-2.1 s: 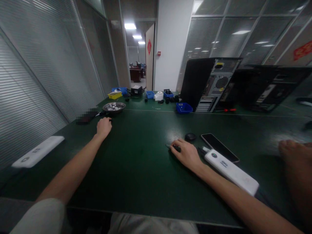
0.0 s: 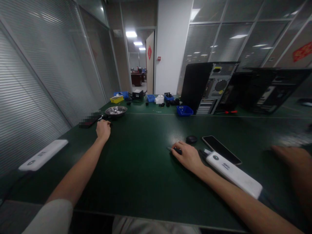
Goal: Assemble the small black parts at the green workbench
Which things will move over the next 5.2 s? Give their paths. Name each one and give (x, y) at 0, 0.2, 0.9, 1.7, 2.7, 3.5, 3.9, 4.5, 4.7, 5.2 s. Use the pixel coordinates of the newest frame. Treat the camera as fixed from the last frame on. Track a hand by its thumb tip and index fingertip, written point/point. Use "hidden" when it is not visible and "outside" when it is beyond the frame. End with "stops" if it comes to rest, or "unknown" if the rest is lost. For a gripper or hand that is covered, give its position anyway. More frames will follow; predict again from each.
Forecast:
small black plastic part: hidden hidden (107, 123) (107, 123) (115, 123) (162, 146) stops
left hand: (109, 124)/(111, 123) (109, 124)/(111, 124) (110, 123)/(109, 124) (109, 124)/(109, 123) (119, 125)/(118, 124) (167, 151)/(164, 148) (166, 151)/(167, 148) (165, 150)/(169, 148) stops

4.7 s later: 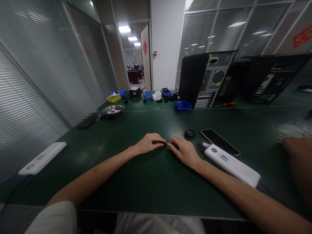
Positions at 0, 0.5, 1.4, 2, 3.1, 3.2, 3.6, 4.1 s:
small black plastic part: (159, 143) (159, 143) (99, 125) hidden hidden hidden hidden hidden
small black plastic part: hidden hidden hidden hidden hidden hidden (107, 125) (161, 144)
left hand: (163, 146)/(168, 142) (163, 146)/(168, 141) (103, 125)/(102, 124) (101, 125)/(102, 123) (101, 125)/(101, 125) (101, 125)/(101, 125) (110, 125)/(109, 124) (162, 145)/(161, 143)

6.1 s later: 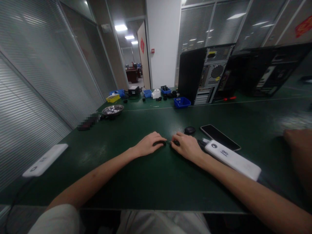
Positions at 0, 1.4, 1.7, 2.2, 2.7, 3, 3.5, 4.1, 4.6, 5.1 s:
small black plastic part: (160, 142) (108, 125) (107, 125) hidden hidden hidden hidden hidden hidden hidden
small black plastic part: hidden hidden hidden hidden hidden hidden hidden (109, 123) (114, 121) (135, 123)
left hand: (163, 145)/(169, 141) (111, 125)/(109, 124) (109, 125)/(108, 124) (106, 124)/(106, 122) (106, 124)/(107, 123) (106, 124)/(107, 124) (107, 125)/(106, 124) (109, 125)/(111, 123) (117, 122)/(116, 120) (137, 124)/(138, 124)

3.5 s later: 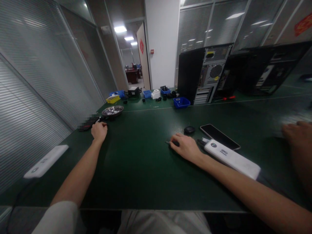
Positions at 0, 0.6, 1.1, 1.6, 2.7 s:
small black plastic part: hidden (109, 124) (114, 122) (134, 123) (160, 141)
left hand: (106, 126)/(106, 125) (109, 126)/(111, 124) (116, 123)/(116, 120) (137, 125)/(138, 124) (165, 143)/(167, 142)

